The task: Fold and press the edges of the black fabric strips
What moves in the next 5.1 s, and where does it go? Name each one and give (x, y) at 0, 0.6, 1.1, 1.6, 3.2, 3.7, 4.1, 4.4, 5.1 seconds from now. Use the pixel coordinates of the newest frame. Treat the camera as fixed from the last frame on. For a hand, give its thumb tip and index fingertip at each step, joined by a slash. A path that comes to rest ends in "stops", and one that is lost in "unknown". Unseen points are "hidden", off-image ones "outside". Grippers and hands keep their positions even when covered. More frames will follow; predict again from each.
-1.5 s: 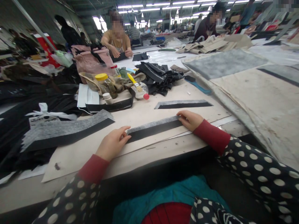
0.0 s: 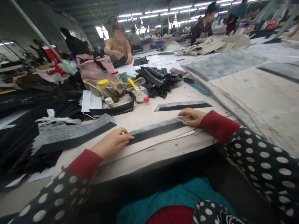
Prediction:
black fabric strip with grey interfacing: (156, 129) (152, 129) (153, 129) (153, 129) (155, 130) (154, 129) (155, 130) (152, 130) (167, 127)
left hand: (129, 140)/(134, 139) (183, 125)/(185, 126) (182, 126)/(188, 125) (184, 127)/(188, 126) (180, 128)/(185, 126) (177, 129)/(184, 121) (179, 125)/(183, 117) (174, 120)/(178, 114) (176, 119)/(180, 120)
right hand: (185, 123)/(178, 117) (186, 123)/(180, 117) (185, 118)/(186, 121) (189, 124)/(189, 123) (184, 123)/(177, 125) unknown

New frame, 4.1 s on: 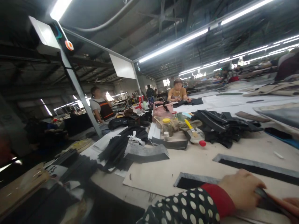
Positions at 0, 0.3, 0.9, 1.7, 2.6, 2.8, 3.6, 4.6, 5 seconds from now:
black fabric strip with grey interfacing: (213, 184) (209, 182) (235, 190) (239, 191) (210, 176) (208, 175) (234, 186) (238, 188) (240, 188)
left hand: (261, 199)/(269, 188) (249, 186)/(256, 178) (252, 184)/(261, 190) (250, 188)/(248, 179) (251, 188)/(249, 184) (249, 182)/(250, 183) (240, 178)/(246, 178) (238, 179)/(247, 184) (240, 182)/(249, 187)

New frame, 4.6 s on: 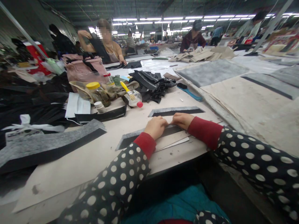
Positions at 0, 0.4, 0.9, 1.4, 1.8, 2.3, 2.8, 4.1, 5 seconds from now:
black fabric strip with grey interfacing: (164, 131) (165, 131) (166, 130) (156, 133) (159, 133) (162, 131) (159, 132) (161, 132) (158, 132)
left hand: (164, 125)/(168, 126) (165, 127)/(169, 128) (166, 127)/(169, 127) (156, 126)/(161, 124) (156, 128)/(160, 129) (161, 129)/(159, 130) (167, 121)/(166, 123) (164, 123)/(165, 125) (152, 132)/(154, 127)
right hand: (175, 123)/(172, 125) (176, 126)/(172, 127) (175, 124)/(168, 118) (170, 127)/(162, 122) (169, 128)/(163, 128) (175, 125)/(176, 125) (170, 124)/(169, 124) (167, 124)/(168, 121) (181, 121)/(178, 117)

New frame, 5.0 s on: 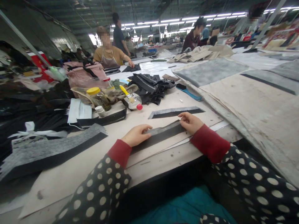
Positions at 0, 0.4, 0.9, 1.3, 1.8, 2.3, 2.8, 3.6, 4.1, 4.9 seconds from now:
black fabric strip with grey interfacing: (158, 134) (156, 137) (157, 138) (155, 138) (153, 140) (150, 141) (162, 137) (154, 139) (162, 166) (161, 163)
left hand: (152, 134)/(153, 129) (154, 134)/(156, 130) (152, 133)/(157, 133) (149, 135)/(156, 133) (141, 138)/(148, 136) (134, 140)/(139, 135) (133, 142)/(141, 141) (134, 147)/(137, 134) (136, 133)/(137, 121) (129, 133)/(133, 131)
right hand: (181, 122)/(178, 118) (164, 130)/(159, 127) (164, 131)/(160, 132) (161, 135)/(163, 135) (157, 135)/(150, 135) (149, 138)/(148, 137) (147, 140)/(145, 141) (173, 134)/(172, 132) (147, 136)/(146, 130) (140, 132)/(135, 130)

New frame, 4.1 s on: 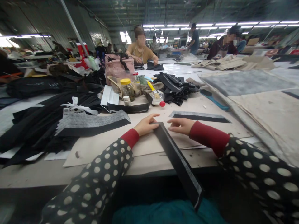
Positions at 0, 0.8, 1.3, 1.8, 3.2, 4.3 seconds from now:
left hand: (159, 125)/(160, 115) (151, 125)/(155, 124) (150, 125)/(155, 125) (148, 125)/(154, 128) (158, 127)/(161, 128) (159, 129)/(164, 127)
right hand: (169, 131)/(167, 125) (160, 126)/(155, 123) (161, 125)/(156, 123) (162, 126)/(157, 127) (165, 127)/(164, 125) (167, 128)/(165, 128)

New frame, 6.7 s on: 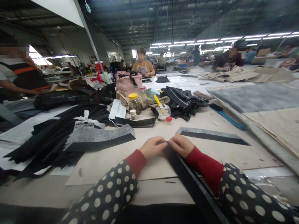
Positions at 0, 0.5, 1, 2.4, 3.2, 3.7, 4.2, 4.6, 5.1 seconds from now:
black fabric strip with grey interfacing: (191, 180) (172, 139) (185, 89) (177, 97) stops
black fabric strip with grey interfacing: (212, 136) (212, 136) (212, 136) (190, 143) (183, 145) stops
folded black fabric collar piece: (135, 123) (135, 123) (135, 123) (135, 123) (135, 123) (133, 119) (169, 157) (176, 164) (169, 164)
left hand: (167, 145)/(167, 146) (143, 123)/(143, 124) (158, 138)/(161, 135) (155, 134)/(158, 133) (133, 135)/(132, 137) (131, 136)/(132, 137) (119, 139)/(122, 137) (165, 163)/(166, 150) (159, 160)/(161, 161)
right hand: (169, 141)/(171, 146) (192, 148)/(186, 139) (194, 90)/(198, 85) (177, 148)/(172, 148) (151, 128)/(154, 131) (152, 121)/(152, 122) (202, 165)/(197, 161) (204, 174)/(196, 161) (177, 163)/(173, 156)

